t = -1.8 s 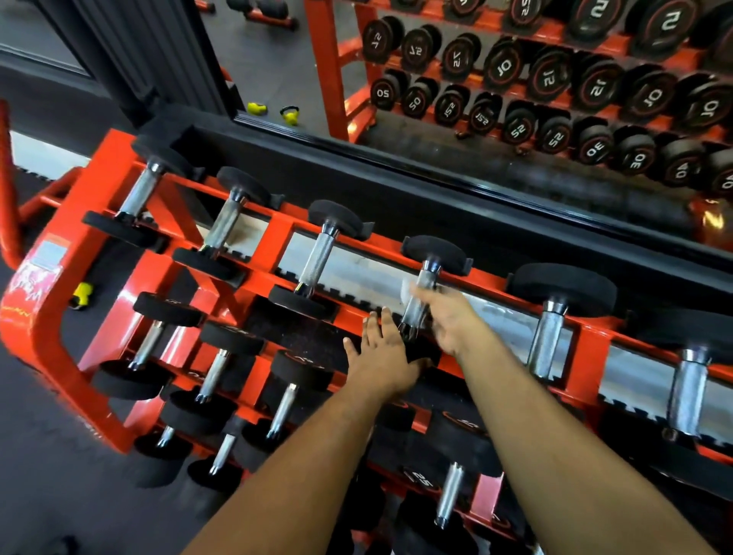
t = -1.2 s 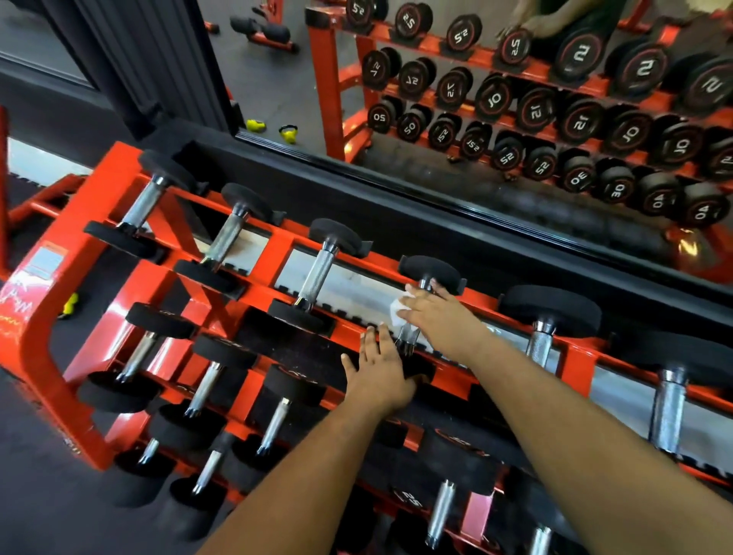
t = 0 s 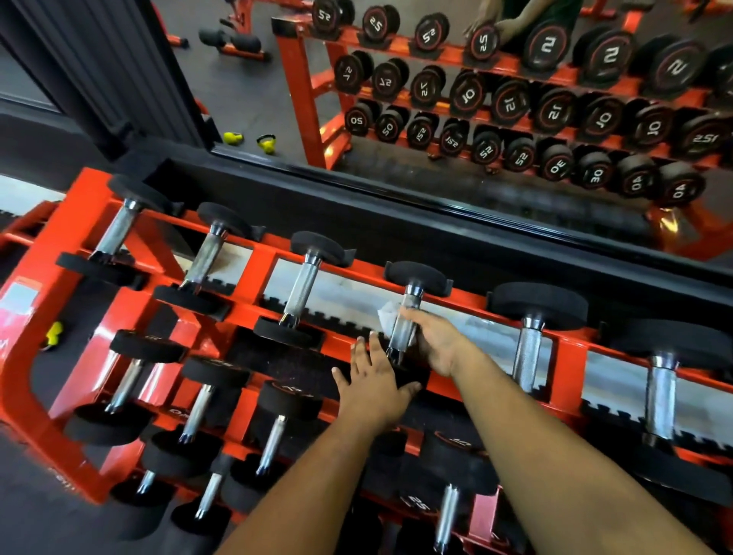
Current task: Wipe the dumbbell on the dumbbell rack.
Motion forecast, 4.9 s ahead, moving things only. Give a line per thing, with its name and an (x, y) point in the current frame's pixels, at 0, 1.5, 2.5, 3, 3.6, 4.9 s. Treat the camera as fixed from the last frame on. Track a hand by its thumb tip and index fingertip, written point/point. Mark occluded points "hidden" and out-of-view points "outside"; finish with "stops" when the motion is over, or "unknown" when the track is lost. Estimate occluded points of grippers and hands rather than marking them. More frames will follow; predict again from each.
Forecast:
white wipe: (389, 317) outside outside outside outside outside
left hand: (416, 377)/(367, 328) (469, 542)/(473, 538) outside outside outside outside
right hand: (398, 312)/(390, 314) outside outside outside outside outside

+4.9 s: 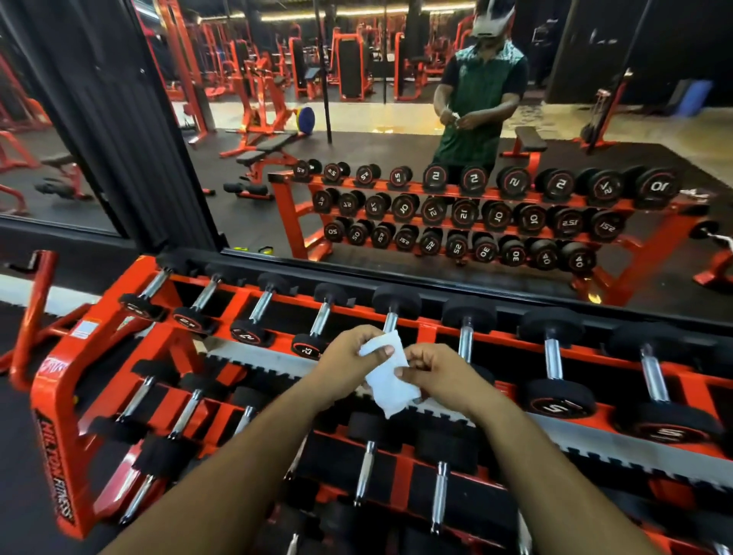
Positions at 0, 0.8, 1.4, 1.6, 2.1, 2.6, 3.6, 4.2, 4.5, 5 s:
white wipe: (388, 373) (368, 343) (367, 343) (383, 347) (380, 321) (380, 331) (383, 318) (382, 317) (392, 339) (396, 325)
left hand: (390, 346)/(388, 346) (348, 335)/(364, 332) (363, 348)/(366, 324) (366, 351)/(363, 332) (395, 352)/(361, 330) stops
right hand: (396, 365)/(392, 363) (381, 336)/(371, 332) (370, 345)/(364, 341) (389, 346)/(383, 346) (394, 330)/(379, 320) (402, 341)/(377, 330) (399, 336)/(379, 315) (408, 331)/(382, 314) (400, 348)/(383, 342) (390, 331)/(390, 324)

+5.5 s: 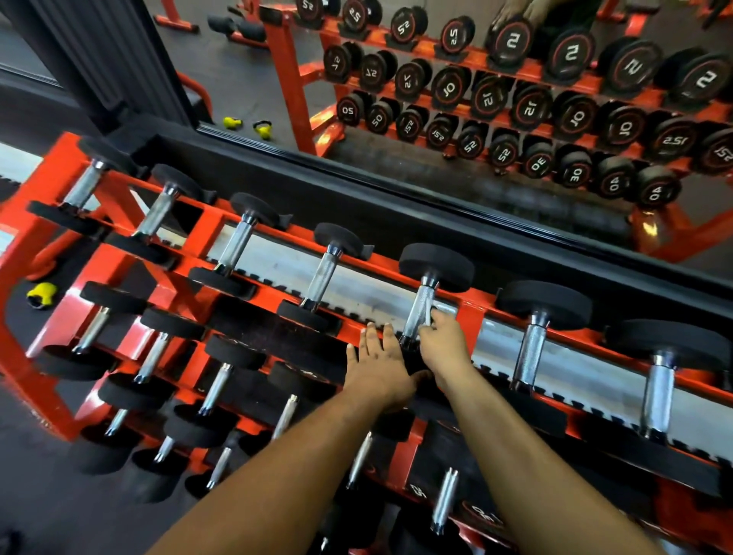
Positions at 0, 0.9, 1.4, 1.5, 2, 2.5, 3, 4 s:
white wipe: (428, 314) (428, 305) (410, 296) (431, 306) (411, 306) (424, 332) (430, 330) (413, 305)
right hand: (425, 331)/(412, 322) (415, 285)/(418, 289) (413, 286)/(408, 291) (420, 290)/(418, 292) (405, 292)/(403, 301) (406, 321)/(406, 326) (432, 333)/(422, 330) (445, 333)/(414, 301)

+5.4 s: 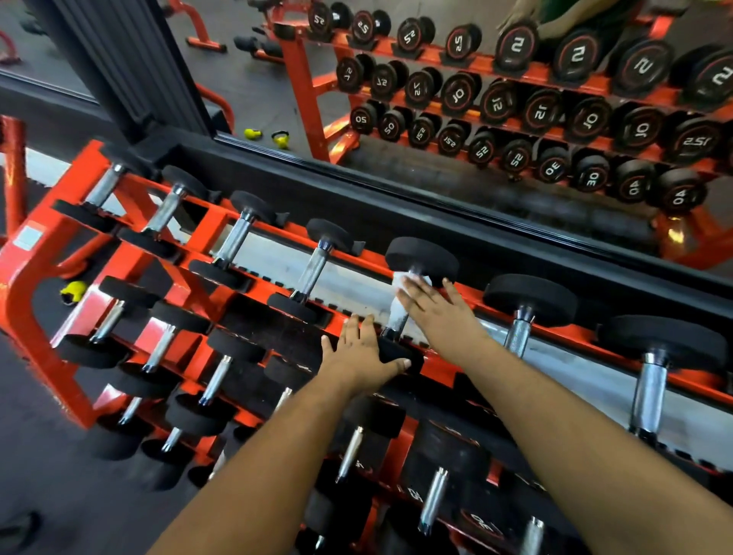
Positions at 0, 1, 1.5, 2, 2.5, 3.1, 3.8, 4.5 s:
white wipe: (403, 293) (407, 285) (393, 308) (420, 286) (413, 290) (413, 320) (506, 355) (502, 347)
left hand: (408, 357)/(367, 311) (406, 355)/(368, 309) (407, 356)/(369, 309) (408, 356)/(368, 309) (408, 355)/(367, 309) (408, 354)/(367, 308) (536, 419)/(472, 360) (544, 408)/(468, 355)
right hand: (428, 316)/(399, 284) (431, 310)/(401, 280) (405, 329)/(379, 318) (425, 303)/(417, 280) (419, 279)/(404, 286) (412, 330)/(402, 323) (536, 363)/(514, 339) (532, 369)/(500, 342)

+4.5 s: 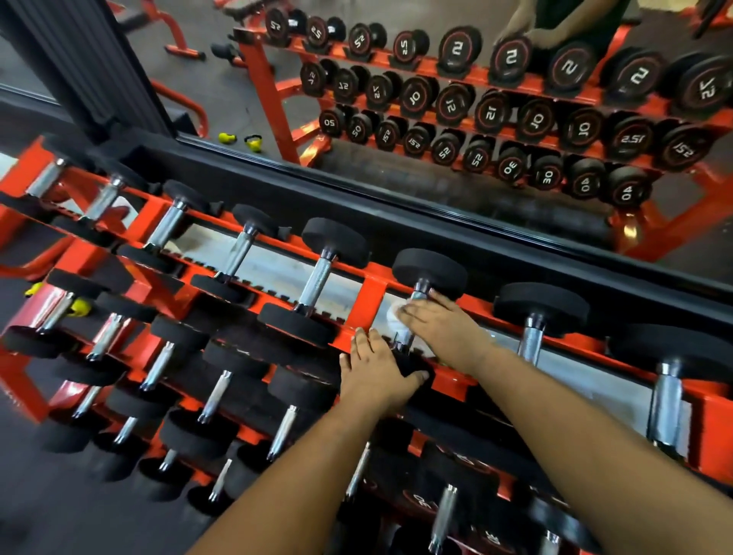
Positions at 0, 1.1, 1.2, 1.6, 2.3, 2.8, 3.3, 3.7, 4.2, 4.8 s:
white wipe: (399, 316) (402, 320) (404, 314) (403, 317) (415, 308) (419, 297) (418, 296) (420, 307) (407, 302) (421, 319)
right hand: (423, 334)/(398, 312) (430, 333)/(399, 315) (424, 325)/(398, 297) (433, 332)/(400, 309) (419, 322)/(421, 301) (420, 307)/(414, 300) (408, 292)/(408, 297) (405, 287)/(408, 296) (400, 281)/(399, 295) (404, 304)/(406, 309)

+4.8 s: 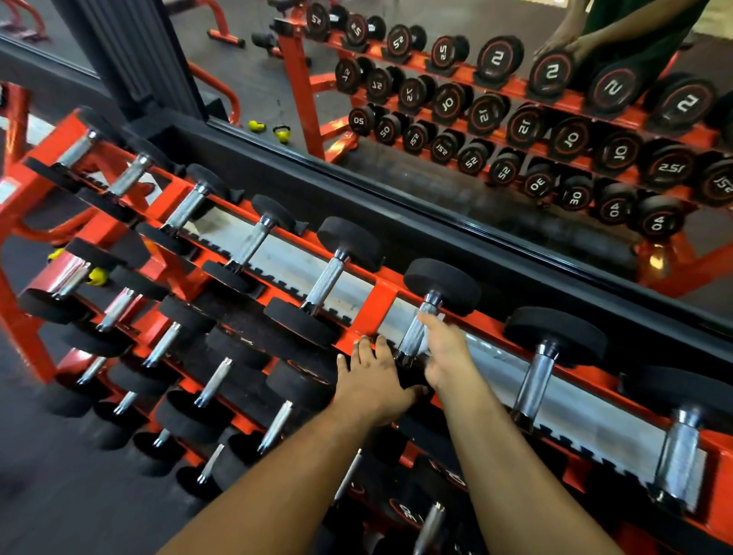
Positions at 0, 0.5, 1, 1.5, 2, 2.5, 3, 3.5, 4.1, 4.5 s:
white wipe: (427, 332) (403, 340) (412, 329) (402, 339) (419, 355) (407, 328) (441, 320) (422, 322) (434, 310) (419, 298)
right hand: (412, 314)/(413, 319) (399, 339)/(397, 339) (429, 350)/(409, 313) (417, 361)/(393, 333) (444, 361)/(413, 346) (427, 359)/(407, 325) (436, 330)/(428, 323) (416, 298)/(412, 306) (415, 303)/(414, 307) (433, 318)/(423, 290)

